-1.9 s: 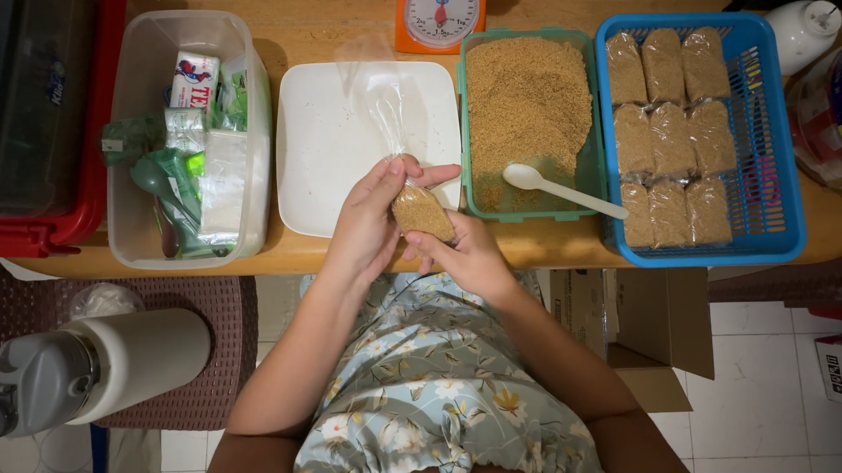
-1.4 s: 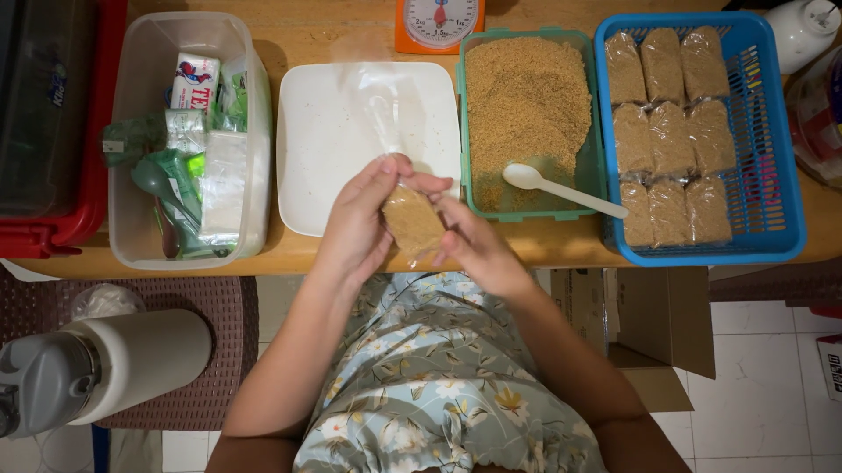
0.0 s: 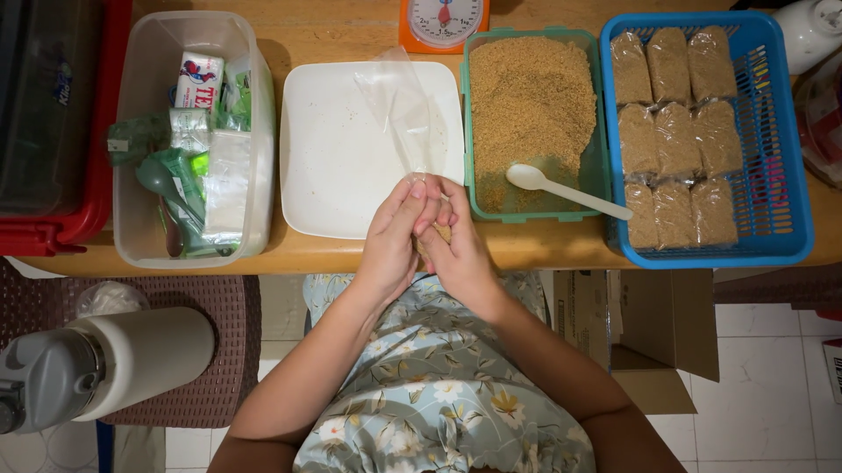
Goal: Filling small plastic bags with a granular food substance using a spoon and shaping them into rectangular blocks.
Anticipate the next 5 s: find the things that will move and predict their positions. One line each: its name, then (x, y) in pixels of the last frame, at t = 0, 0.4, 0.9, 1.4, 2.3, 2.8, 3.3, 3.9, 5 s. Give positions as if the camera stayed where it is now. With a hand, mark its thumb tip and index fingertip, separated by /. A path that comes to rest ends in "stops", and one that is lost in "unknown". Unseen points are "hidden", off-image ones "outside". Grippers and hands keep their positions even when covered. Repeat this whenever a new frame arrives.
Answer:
small clear plastic bag of brown granules: (434, 226) (434, 221) (415, 215) (415, 221) (422, 221) (424, 215) (415, 209) (401, 208) (428, 235)
left hand: (419, 182)/(444, 193) (419, 178)/(447, 190) (395, 161)/(410, 182) (398, 167)/(413, 194) (425, 165)/(452, 186) (410, 166)/(432, 188) (391, 157)/(408, 179) (368, 152)/(384, 165) (413, 179)/(441, 193)
right hand: (422, 221)/(430, 182) (419, 218)/(429, 172) (417, 234)/(415, 244) (419, 230)/(421, 227) (427, 214)/(422, 206) (408, 227)/(414, 212) (403, 237)/(411, 221) (414, 232)/(412, 249) (417, 223)/(426, 176)

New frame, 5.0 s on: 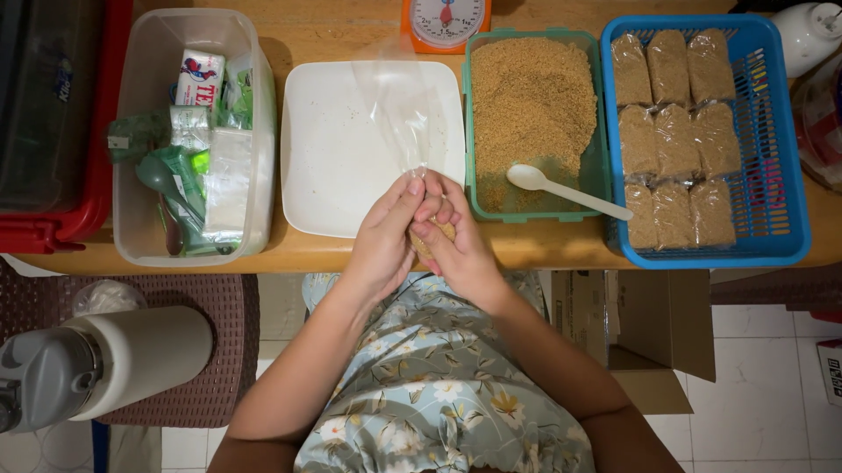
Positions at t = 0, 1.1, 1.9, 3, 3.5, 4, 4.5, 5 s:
small clear plastic bag of brown granules: (429, 234) (414, 272) (411, 274) (419, 218) (481, 262) (388, 203) (406, 222) (425, 188)
left hand: (415, 178)/(442, 192) (435, 221)/(452, 252) (435, 226)/(453, 252) (398, 214)/(407, 233) (468, 242)/(481, 240) (393, 156)/(402, 145) (378, 197)/(410, 195) (427, 207)/(427, 184)
right hand: (418, 222)/(427, 175) (430, 217)/(394, 189) (455, 183)/(405, 206) (439, 229)/(458, 242) (447, 165)/(450, 175) (383, 209)/(378, 231) (440, 170)/(429, 207) (438, 171)/(427, 170)

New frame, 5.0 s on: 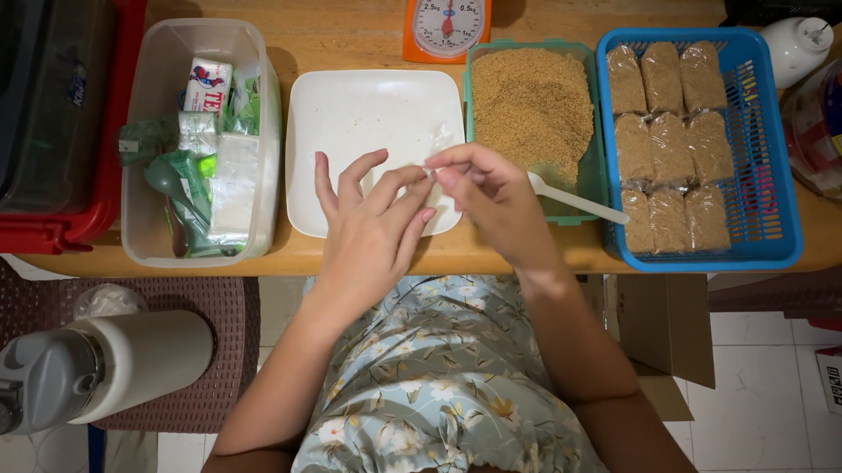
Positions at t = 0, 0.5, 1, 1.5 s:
small clear plastic bag of brown granules: (429, 191) (428, 191) (437, 203) (435, 223)
left hand: (431, 209)/(430, 187) (438, 208)/(437, 182) (428, 223)/(454, 204) (444, 214)/(442, 201)
right hand: (441, 173)/(430, 173) (445, 184)/(439, 176) (457, 186)/(476, 145) (439, 203)/(441, 196)

